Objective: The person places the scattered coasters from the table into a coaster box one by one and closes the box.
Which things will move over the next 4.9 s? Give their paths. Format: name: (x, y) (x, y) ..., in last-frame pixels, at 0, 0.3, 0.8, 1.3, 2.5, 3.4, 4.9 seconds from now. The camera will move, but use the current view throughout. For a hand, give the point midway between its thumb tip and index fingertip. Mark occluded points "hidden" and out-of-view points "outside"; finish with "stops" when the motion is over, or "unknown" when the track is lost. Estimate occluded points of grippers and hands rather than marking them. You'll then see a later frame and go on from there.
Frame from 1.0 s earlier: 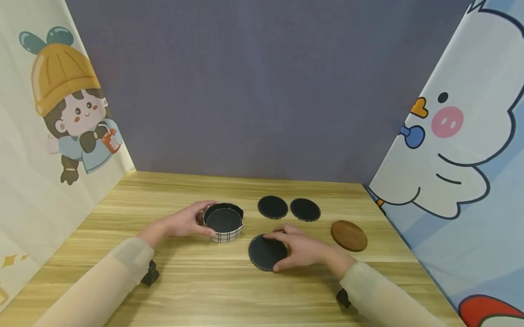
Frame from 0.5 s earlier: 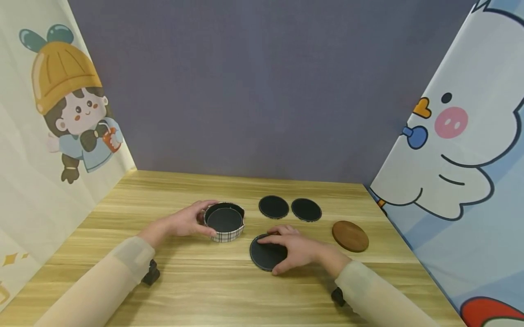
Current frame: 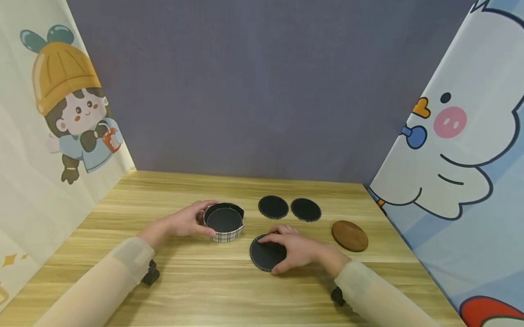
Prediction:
black round coaster: (269, 253) (269, 253) (270, 248) (270, 233) (245, 218) (226, 215) (224, 219)
right hand: (266, 259) (268, 258) (270, 250) (269, 236) (244, 219) (225, 215) (230, 215)

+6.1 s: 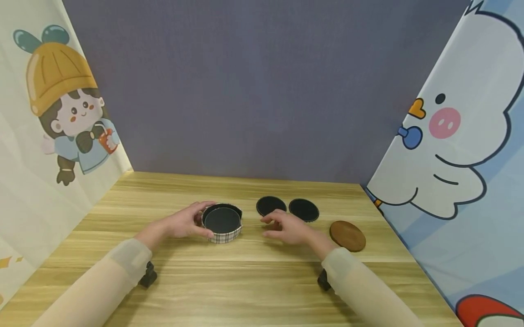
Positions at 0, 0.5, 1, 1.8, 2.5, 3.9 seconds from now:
black round coaster: (304, 210) (304, 210) (303, 210) (304, 211) (303, 224) (287, 245)
right hand: (263, 230) (287, 221) (304, 209) (303, 214) (304, 229) (287, 253)

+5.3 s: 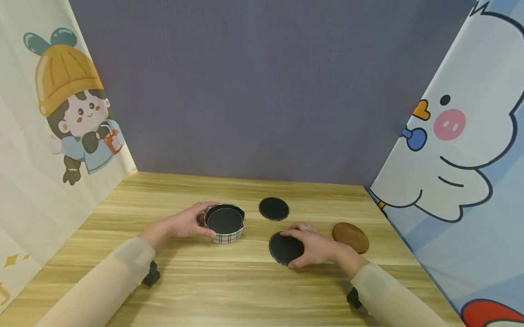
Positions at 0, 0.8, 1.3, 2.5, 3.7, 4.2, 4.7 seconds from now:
black round coaster: (287, 248) (275, 231) (259, 222) (223, 218) stops
right hand: (286, 252) (274, 234) (258, 223) (222, 220) (238, 220) (264, 224) (286, 221)

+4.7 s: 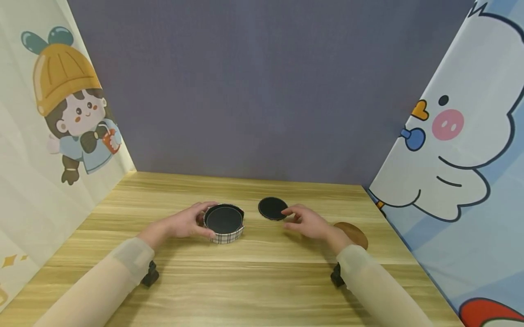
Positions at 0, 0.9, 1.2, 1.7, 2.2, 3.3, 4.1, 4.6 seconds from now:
black round coaster: (273, 209) (273, 208) (273, 208) (275, 213) (279, 227) (281, 240) (280, 241) (278, 232)
right hand: (285, 221) (279, 209) (274, 210) (275, 217) (279, 233) (284, 246) (279, 245) (277, 237)

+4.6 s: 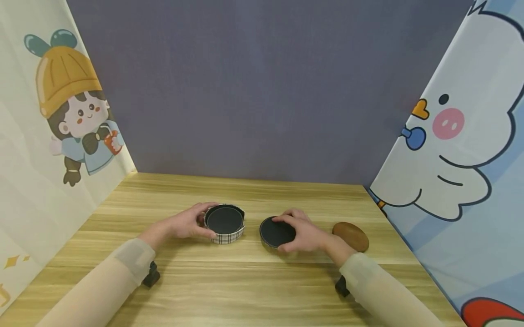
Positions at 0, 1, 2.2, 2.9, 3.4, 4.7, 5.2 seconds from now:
black round coaster: (278, 232) (247, 221) (224, 217) stops
right hand: (277, 236) (245, 224) (223, 222) (229, 222) (259, 234) (345, 237) (349, 243)

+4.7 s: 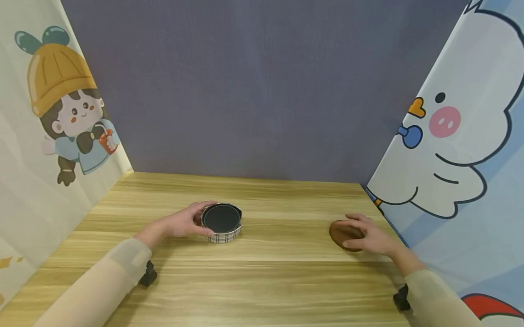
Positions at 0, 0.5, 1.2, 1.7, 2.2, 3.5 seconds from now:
brown wooden round lid: (347, 235) (348, 236) (338, 232) (313, 227) (285, 220) (222, 215)
right hand: (343, 236) (347, 241) (337, 235) (311, 232) (282, 224) (220, 218)

